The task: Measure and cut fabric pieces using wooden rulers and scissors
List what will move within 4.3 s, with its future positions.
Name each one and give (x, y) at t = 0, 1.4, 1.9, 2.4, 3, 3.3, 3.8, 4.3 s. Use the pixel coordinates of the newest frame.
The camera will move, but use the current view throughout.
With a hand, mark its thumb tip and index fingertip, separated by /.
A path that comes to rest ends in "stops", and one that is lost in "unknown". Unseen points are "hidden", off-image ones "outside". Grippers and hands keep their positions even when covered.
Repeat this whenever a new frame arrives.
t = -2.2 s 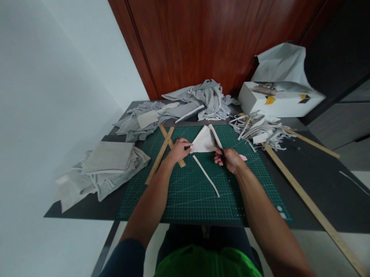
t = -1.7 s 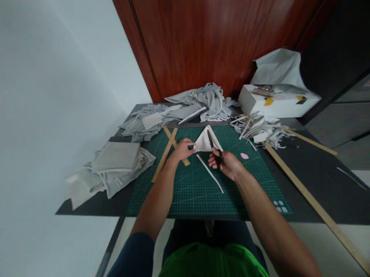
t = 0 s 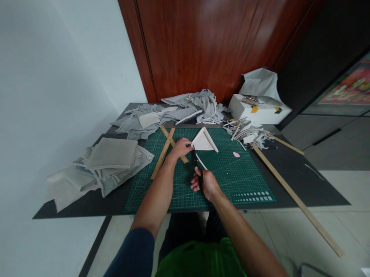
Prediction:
black tailor's scissors: (198, 168) (213, 157) (218, 161) (210, 166) (206, 164) stops
right hand: (195, 167)/(194, 174) (212, 159)/(212, 163) (218, 165)/(218, 169) (209, 170)/(211, 177) (204, 166)/(205, 174) (203, 166)/(203, 172) (202, 166)/(204, 171) (200, 164)/(202, 169)

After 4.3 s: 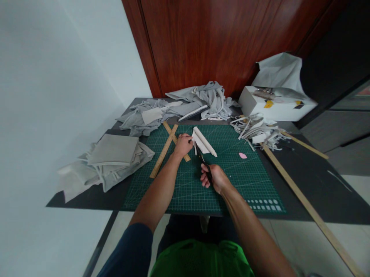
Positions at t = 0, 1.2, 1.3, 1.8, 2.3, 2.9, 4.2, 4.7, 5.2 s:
black tailor's scissors: (205, 162) (205, 161) (206, 162) (217, 141) (217, 138) (217, 135) (208, 172) (206, 165) (207, 165)
folded off-white fabric piece: (202, 141) (202, 140) (203, 140) (202, 138) (211, 147) (212, 145) (211, 152) stops
short white fabric strip: (195, 148) (195, 147) (195, 147) (195, 153) (195, 161) (197, 154) (200, 153) stops
left hand: (191, 141)/(194, 140) (191, 141)/(195, 139) (191, 141)/(194, 139) (197, 144)/(203, 143) (203, 147)/(205, 149) (199, 142)/(204, 144) (197, 142)/(200, 141) stops
right hand: (200, 164)/(202, 170) (200, 161)/(202, 166) (201, 163)/(203, 169) (211, 152)/(211, 152) unknown

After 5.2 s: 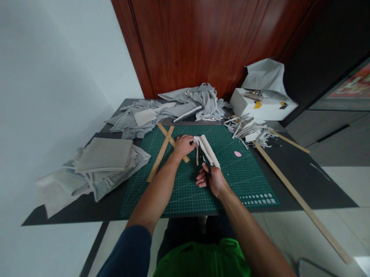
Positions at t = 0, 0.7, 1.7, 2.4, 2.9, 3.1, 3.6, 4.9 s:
black tailor's scissors: (206, 165) (205, 164) (203, 162) (202, 156) (202, 155) (201, 154) (212, 152) (219, 151)
folded off-white fabric piece: (208, 150) (207, 149) (208, 150) (207, 149) (207, 148) (206, 146) (206, 146) (206, 137)
short white fabric strip: (197, 153) (197, 152) (196, 151) (196, 150) (196, 150) (196, 150) (194, 151) (179, 142)
right hand: (202, 164)/(200, 170) (200, 162)/(200, 167) (199, 162)/(198, 167) (197, 159)/(197, 163) (197, 158)/(196, 161) (197, 157)/(196, 160) (206, 157)/(208, 162) (213, 154)/(215, 158)

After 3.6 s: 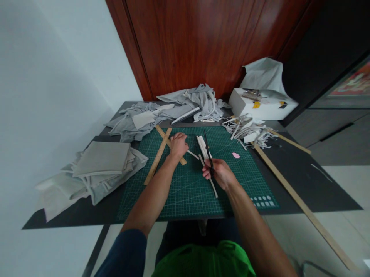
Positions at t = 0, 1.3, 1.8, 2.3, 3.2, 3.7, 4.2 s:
black tailor's scissors: (209, 155) (217, 153) (208, 149) (208, 144) (207, 136) (214, 145) (224, 174)
folded off-white fabric piece: (203, 148) (203, 139) (202, 138) (203, 140) (203, 136) (205, 139) (207, 139)
long white fabric strip: (212, 184) (212, 184) (206, 179) (199, 182) stops
short white fabric strip: (191, 153) (176, 144) stops
left hand: (186, 143)/(190, 138) (194, 146)/(197, 145) (196, 145)/(197, 145) (195, 149)/(200, 151) (199, 152)/(197, 145) (195, 151)/(202, 153) (198, 154)/(203, 153)
right hand: (203, 160)/(205, 165) (210, 156)/(212, 161) (201, 159)/(203, 161) unknown

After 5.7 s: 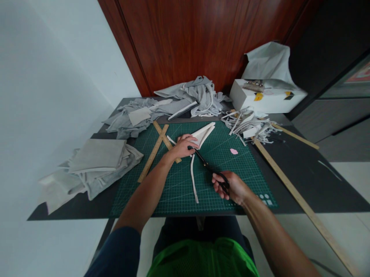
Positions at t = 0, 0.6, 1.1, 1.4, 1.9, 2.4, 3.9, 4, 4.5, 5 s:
black tailor's scissors: (212, 169) (210, 168) (210, 168) (210, 166) (209, 165) (207, 164) (204, 160) stops
left hand: (194, 151)/(199, 149) (193, 151)/(199, 149) (193, 151)/(199, 149) (187, 152)/(199, 148) (185, 149)/(198, 140) (185, 148)/(197, 138) (184, 147)/(195, 138) (184, 147)/(195, 137) (183, 144)/(190, 137) (188, 139)/(190, 138)
right hand: (211, 174)/(213, 183) (209, 174)/(213, 182) (208, 172)/(213, 180) (209, 170)/(212, 179) (210, 170)/(213, 178) (208, 169)/(211, 177) (204, 165)/(207, 170) stops

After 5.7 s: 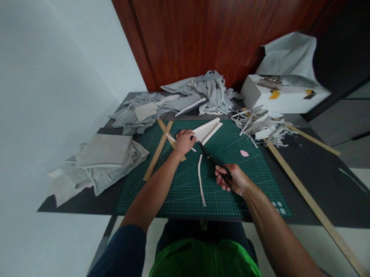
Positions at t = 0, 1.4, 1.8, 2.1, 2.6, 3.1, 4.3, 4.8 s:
black tailor's scissors: (214, 162) (209, 156) (209, 155) (208, 154) (209, 153) (208, 152) (202, 125) (208, 131)
folded off-white fabric piece: (208, 131) (207, 129) (207, 130) (207, 129) (206, 129) (206, 129) (208, 134) (204, 140)
left hand: (194, 138)/(197, 136) (193, 138)/(195, 133) (192, 139)/(196, 135) (192, 139)/(196, 135) (192, 139)/(196, 135) (193, 139)/(195, 134) (197, 149)/(197, 150) (192, 137)/(195, 139)
right hand: (213, 166)/(216, 174) (210, 161)/(211, 168) (209, 160)/(212, 168) (208, 158)/(211, 166) (208, 157)/(211, 164) (207, 156)/(211, 162) (202, 142)/(201, 140) (208, 148)/(207, 143)

